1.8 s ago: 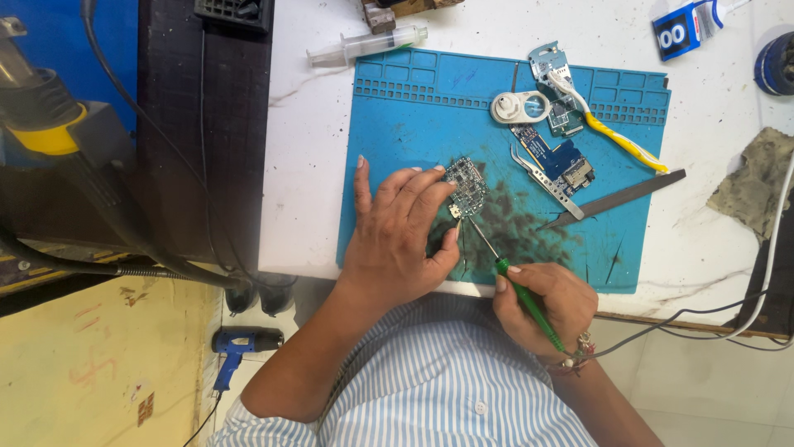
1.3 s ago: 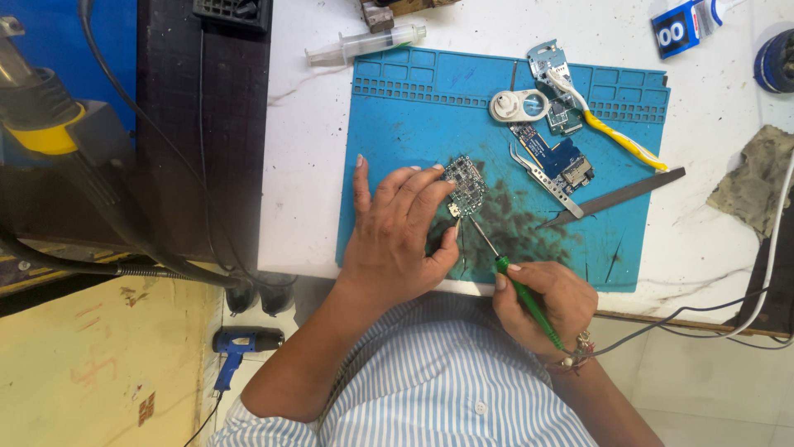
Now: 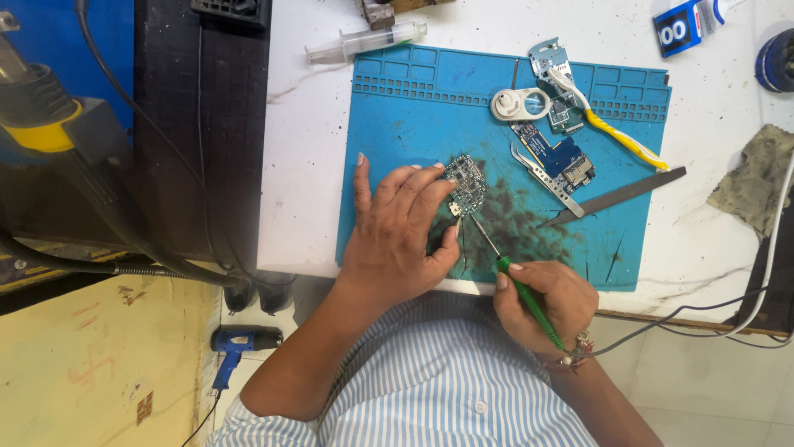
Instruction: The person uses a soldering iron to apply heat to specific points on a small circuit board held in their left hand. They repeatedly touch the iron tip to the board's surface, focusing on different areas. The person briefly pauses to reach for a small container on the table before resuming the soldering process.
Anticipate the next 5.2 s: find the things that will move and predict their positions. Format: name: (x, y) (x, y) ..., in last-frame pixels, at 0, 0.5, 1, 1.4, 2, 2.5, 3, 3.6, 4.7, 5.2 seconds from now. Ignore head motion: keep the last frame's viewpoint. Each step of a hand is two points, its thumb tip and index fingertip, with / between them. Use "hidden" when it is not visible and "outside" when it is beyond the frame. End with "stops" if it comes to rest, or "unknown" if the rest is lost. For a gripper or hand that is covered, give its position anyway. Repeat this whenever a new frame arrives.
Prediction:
small dark green circuit board: (460, 187) (461, 187) (460, 188) (462, 188) (462, 189) (462, 189) (462, 188) (462, 188) (460, 205) (454, 201)
left hand: (454, 231)/(449, 183) (454, 231)/(449, 183) (453, 231)/(449, 182) (453, 232)/(449, 183) (454, 232)/(450, 183) (454, 231)/(449, 183) (454, 232)/(449, 183) (453, 232)/(450, 184) (462, 229)/(458, 176) (460, 231)/(459, 203)
right hand: (503, 272)/(514, 270) (503, 273)/(514, 271) (502, 273)/(514, 268) (503, 272)/(515, 269) (504, 272)/(515, 268) (505, 273)/(517, 270) (505, 272)/(516, 269) (503, 274)/(516, 271) (517, 268)/(531, 263) (510, 266)/(520, 263)

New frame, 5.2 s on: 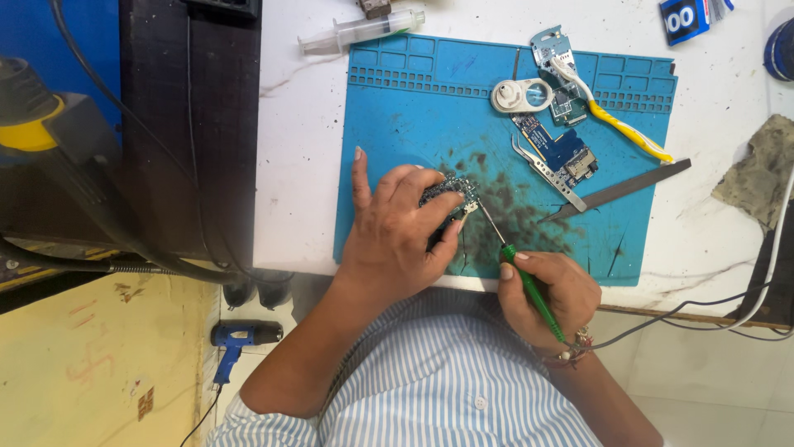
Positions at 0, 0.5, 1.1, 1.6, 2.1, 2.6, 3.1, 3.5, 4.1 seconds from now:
left hand: (458, 227)/(457, 199) (458, 227)/(458, 199) (457, 227)/(456, 200) (457, 228)/(457, 200) (454, 237)/(454, 199) (455, 237)/(458, 220) unknown

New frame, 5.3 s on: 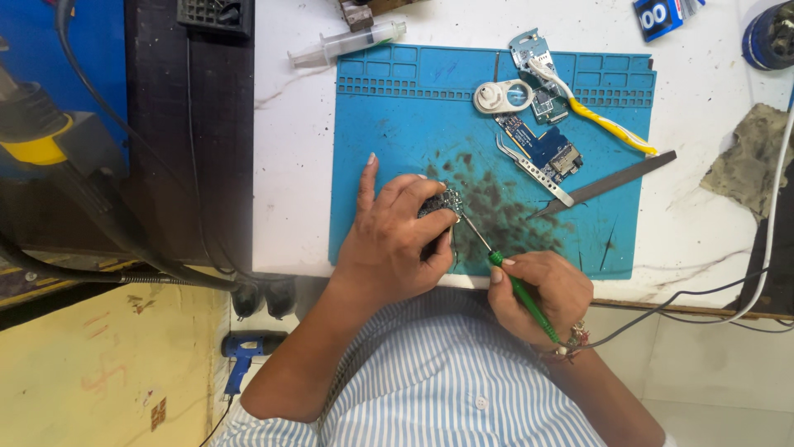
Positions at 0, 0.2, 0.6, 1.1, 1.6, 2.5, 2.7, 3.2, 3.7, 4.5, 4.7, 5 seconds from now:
small dark green circuit board: (438, 205) (438, 205) (438, 205) (439, 204) (439, 205) (434, 186) (434, 191) (447, 187) stops
left hand: (445, 237)/(447, 220) (445, 237)/(447, 220) (445, 236)/(448, 219) (445, 237)/(446, 219) (445, 236)/(448, 218) (433, 232)/(446, 213) (435, 235)/(419, 191) (444, 235)/(435, 177) (445, 234)/(436, 182) (445, 235)/(437, 200) (445, 235)/(437, 199) unknown

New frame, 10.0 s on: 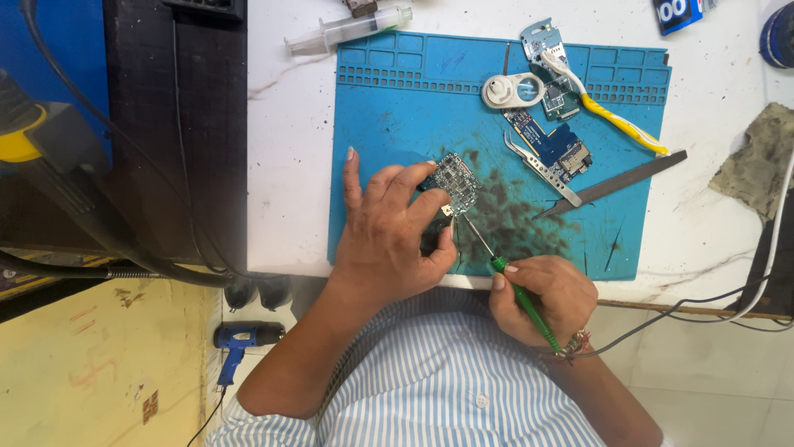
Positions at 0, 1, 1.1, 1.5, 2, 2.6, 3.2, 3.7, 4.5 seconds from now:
green-handled soldering iron: (517, 289) (518, 289) (516, 291) (516, 289) (517, 289) (518, 289) (517, 288) (517, 287) (567, 284)
right hand: (501, 269)/(513, 272) (500, 270)/(513, 271) (499, 270)/(512, 272) (499, 269)/(512, 271) (499, 268)/(512, 269) (502, 268)/(514, 270) (500, 268)/(513, 270) (500, 268)/(512, 270) (553, 267)/(564, 259)

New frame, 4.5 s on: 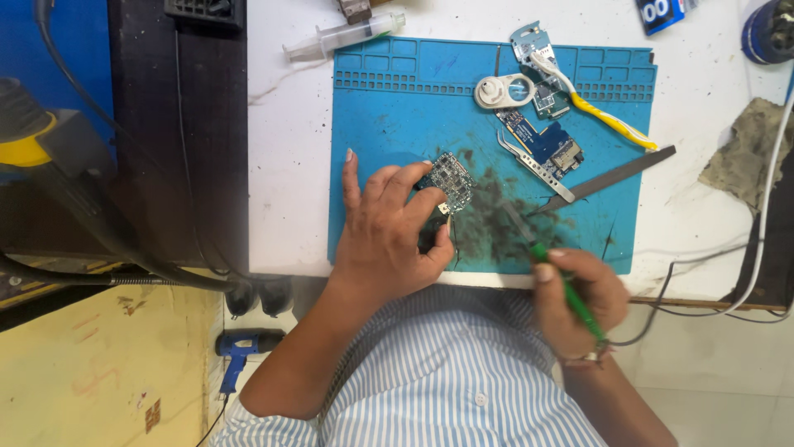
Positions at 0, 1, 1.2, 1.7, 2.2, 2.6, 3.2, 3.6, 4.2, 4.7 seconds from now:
green-handled soldering iron: (562, 278) (670, 256) (662, 268) (522, 280) (517, 286) stops
right hand: (548, 262)/(559, 254) (637, 240)/(646, 239) (648, 239)/(654, 240) (509, 265)/(520, 260) (500, 269)/(512, 268) stops

